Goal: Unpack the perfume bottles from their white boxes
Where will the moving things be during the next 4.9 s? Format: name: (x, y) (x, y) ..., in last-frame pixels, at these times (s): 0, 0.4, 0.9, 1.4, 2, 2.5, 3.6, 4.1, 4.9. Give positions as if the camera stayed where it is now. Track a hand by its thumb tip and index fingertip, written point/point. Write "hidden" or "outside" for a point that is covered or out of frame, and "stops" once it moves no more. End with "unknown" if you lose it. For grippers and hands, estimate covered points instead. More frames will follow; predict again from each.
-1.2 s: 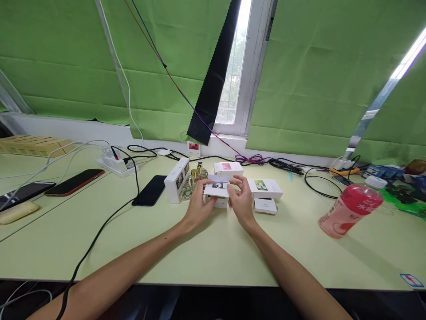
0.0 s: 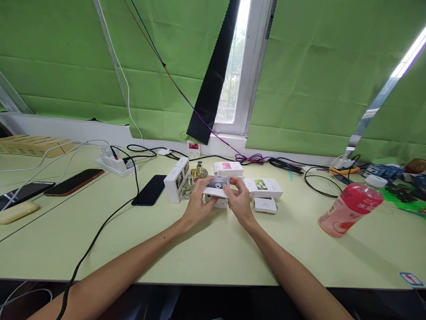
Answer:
left hand: (217, 194)/(216, 180) (217, 194)/(208, 178) (217, 193)/(210, 178) (215, 193)/(219, 183) stops

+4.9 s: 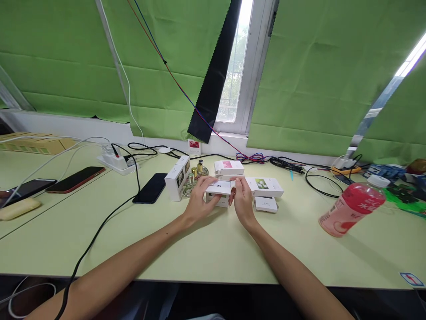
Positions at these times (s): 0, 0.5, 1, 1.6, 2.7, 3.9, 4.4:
left hand: (218, 192)/(219, 181) (220, 192)/(219, 182) (214, 185)/(219, 183) (212, 182)/(216, 183) (214, 181)/(211, 180) stops
right hand: (237, 178)/(230, 182) (230, 181)/(229, 181) (229, 184)/(229, 183) (234, 177)/(229, 184) (229, 180)/(230, 184) stops

